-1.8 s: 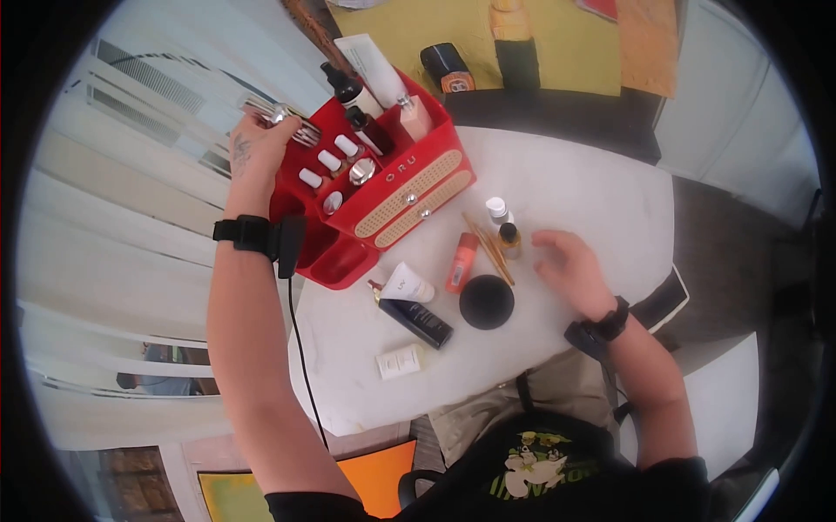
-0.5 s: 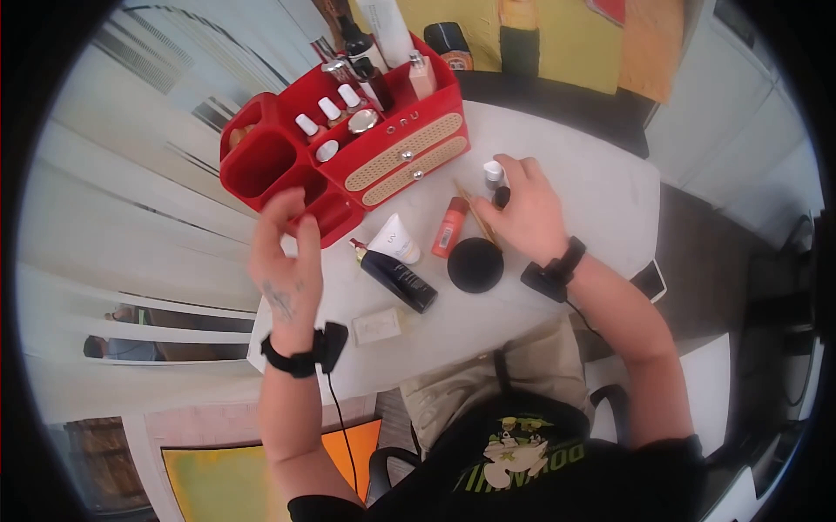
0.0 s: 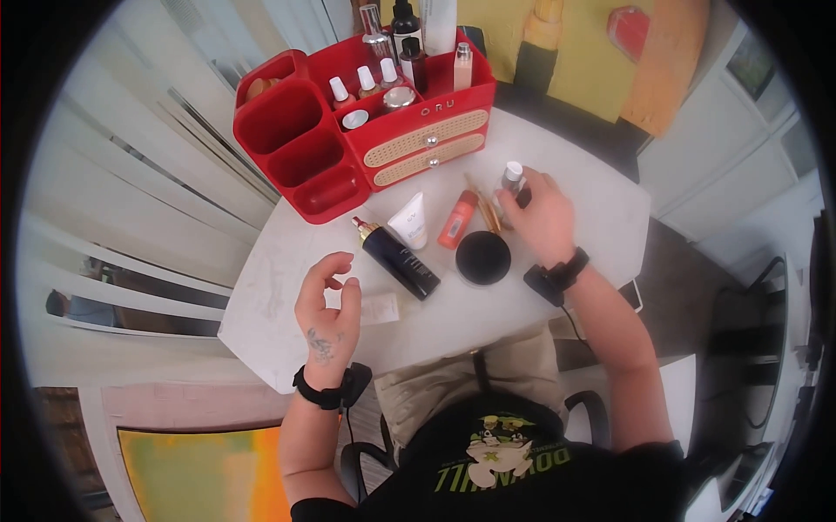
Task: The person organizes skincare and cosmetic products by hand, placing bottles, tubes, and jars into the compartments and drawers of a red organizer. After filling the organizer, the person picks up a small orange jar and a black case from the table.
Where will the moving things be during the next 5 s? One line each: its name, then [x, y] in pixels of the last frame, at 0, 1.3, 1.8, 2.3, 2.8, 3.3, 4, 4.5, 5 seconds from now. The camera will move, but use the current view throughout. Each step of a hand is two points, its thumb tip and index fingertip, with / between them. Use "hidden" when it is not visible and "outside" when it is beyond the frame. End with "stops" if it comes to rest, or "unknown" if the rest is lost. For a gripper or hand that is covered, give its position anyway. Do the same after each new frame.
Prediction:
small amber bottle with black cap: [521, 198] [441, 44] [441, 59] stops
white UV sunscreen tube: [410, 222] [380, 226] [323, 22] [351, 45] stops
dark blue bottle with gold pump: [398, 260] [398, 260] [398, 260] [398, 260] [398, 260] [368, 264] [335, 249] [285, 29] [323, 54]
left hand: [348, 282]/[345, 258] [383, 235]/[365, 211] [313, 18]/[301, 19] [334, 30]/[328, 29] [322, 52]/[317, 40] [332, 286]/[331, 276] [325, 274]/[307, 242] [297, 22]/[272, 15] [323, 40]/[304, 24]
right hand: [503, 194]/[519, 176] [439, 45]/[450, 29] [446, 65]/[450, 50] [459, 60]/[454, 32] [511, 184]/[506, 150] [387, 291]/[388, 274] [377, 277]/[364, 219] [502, 239]/[514, 152] [570, 286]/[583, 238]

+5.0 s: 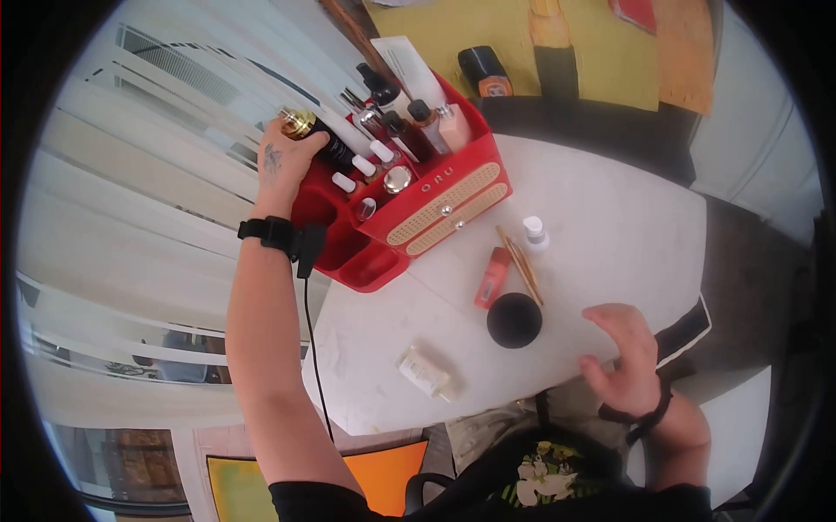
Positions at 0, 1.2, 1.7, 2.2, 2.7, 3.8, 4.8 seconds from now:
clear flat bottle with white label: [426, 373] hidden [286, 222] [317, 142] [324, 139] [336, 156] [336, 156]
coral orange bottle: [492, 278] [492, 278] [488, 286] [487, 288] [482, 287] [428, 174] [417, 140]
left hand: [314, 133]/[292, 121] [429, 391]/[441, 377] [290, 239]/[260, 205] [316, 155]/[312, 121] [344, 150]/[320, 135] [307, 190]/[292, 175] [417, 371]/[412, 354]
right hand: [589, 355]/[594, 311] [512, 277]/[494, 266] [497, 264]/[496, 265] [500, 264]/[501, 267] [499, 267]/[501, 268] [447, 166]/[439, 149] [500, 185]/[493, 150]

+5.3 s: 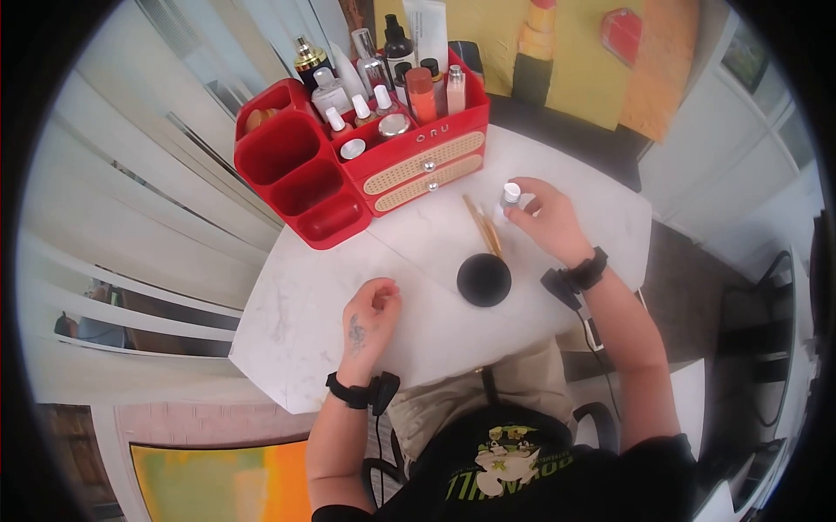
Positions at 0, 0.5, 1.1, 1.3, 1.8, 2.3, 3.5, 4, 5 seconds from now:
white pump bottle with clear cap: [509, 200] [509, 197] [504, 202] [507, 200] [510, 195] [513, 195] [444, 92] stops
bunch of thin gold makeup brushes: [485, 226] [485, 226] [485, 226] [485, 226] [485, 226] [485, 226] [485, 226] [477, 214] [495, 207]
left hand: [393, 298]/[391, 285] [390, 288]/[386, 280] [400, 250]/[403, 250] [399, 254]/[404, 250] [401, 259]/[405, 249] [399, 259]/[402, 249] [400, 257]/[401, 250] [401, 256]/[402, 250] [435, 180]/[439, 184]
right hand: [512, 211]/[513, 187] [504, 205]/[508, 186] [502, 220]/[501, 195] [503, 217]/[503, 195] [508, 216]/[511, 189] [507, 217]/[508, 193] [481, 147]/[490, 134] [492, 222]/[495, 216] [517, 216]/[517, 213]

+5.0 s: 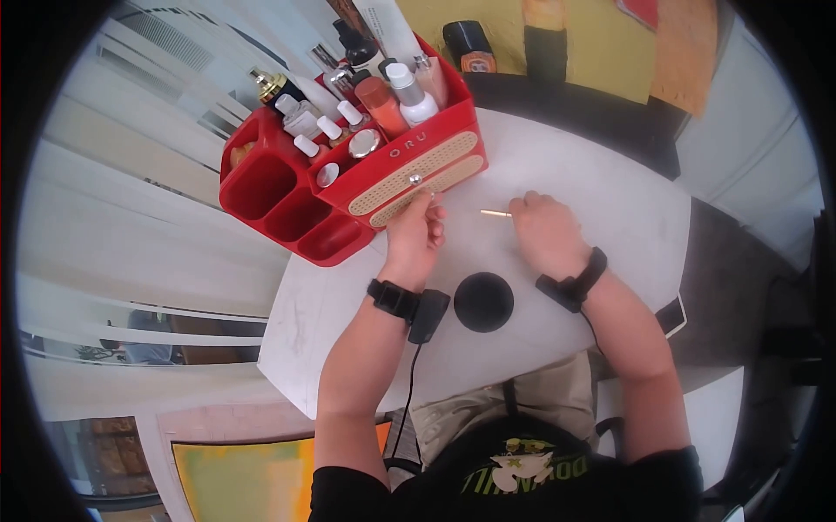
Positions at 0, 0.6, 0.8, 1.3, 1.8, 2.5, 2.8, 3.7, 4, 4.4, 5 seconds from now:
bunch of thin gold makeup brushes: [500, 214] [537, 165] [470, 188] [415, 211] hidden hidden hidden hidden hidden hidden hidden
round powder jar with black lid: [483, 301] [483, 301] [483, 301] [483, 301] [480, 304] [507, 288] [510, 206] [422, 165] hidden hidden hidden
lower red drawer with beige front: [427, 191] [441, 223] [438, 226] [431, 235] [423, 196] stops
upper red drawer with beige front: [413, 175] [413, 175] [413, 175] [413, 175] [413, 175] [416, 173] [430, 196] [428, 190] [414, 173] stops
left hand: [428, 191]/[434, 194] [442, 225]/[449, 230] [438, 228]/[448, 233] [441, 235]/[452, 237] [428, 209]/[437, 203] [409, 173]/[425, 176] [423, 199]/[439, 201] [422, 198]/[439, 196] [409, 199]/[428, 193] [314, 262]/[323, 256] [338, 257]/[349, 254]
right hand: [526, 223]/[526, 220] [555, 183]/[548, 177] [504, 184]/[487, 169] [439, 204]/[422, 192] [483, 327]/[464, 283] [501, 324]/[489, 270] [499, 245]/[498, 175] [497, 184]/[501, 161] [530, 155]/[522, 153] [509, 180]/[499, 176] [496, 195]/[490, 193]

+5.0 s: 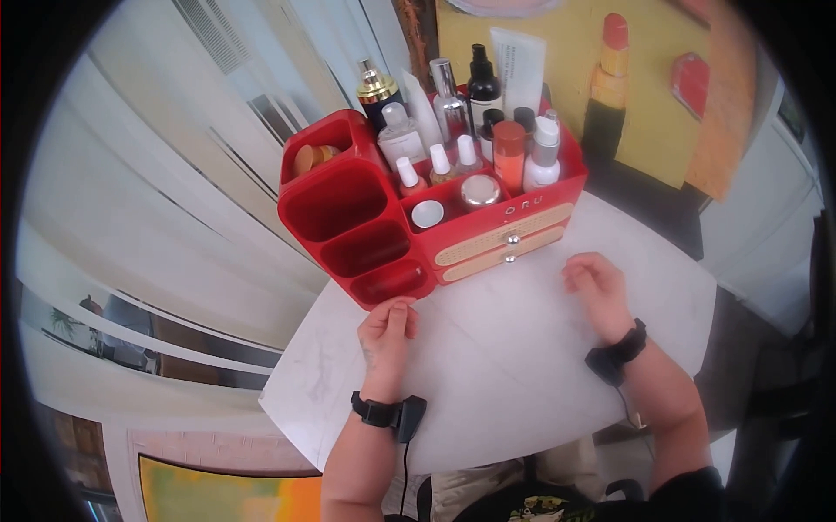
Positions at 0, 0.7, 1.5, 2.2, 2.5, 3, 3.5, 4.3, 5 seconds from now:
left hand: [400, 304]/[412, 303] [411, 308]/[417, 300] [418, 313]/[418, 303] [420, 314]/[424, 305] [420, 313]/[422, 305] [421, 311]/[424, 302] [413, 306]/[419, 298] [412, 304]/[418, 296] [406, 303]/[414, 295]
right hand: [576, 269]/[568, 265] [575, 264]/[565, 261] [578, 269]/[587, 233] [572, 280]/[569, 242] [573, 276]/[563, 257] [579, 265]/[568, 259] [583, 262]/[571, 256] [582, 269]/[573, 264] [570, 256]/[563, 256]

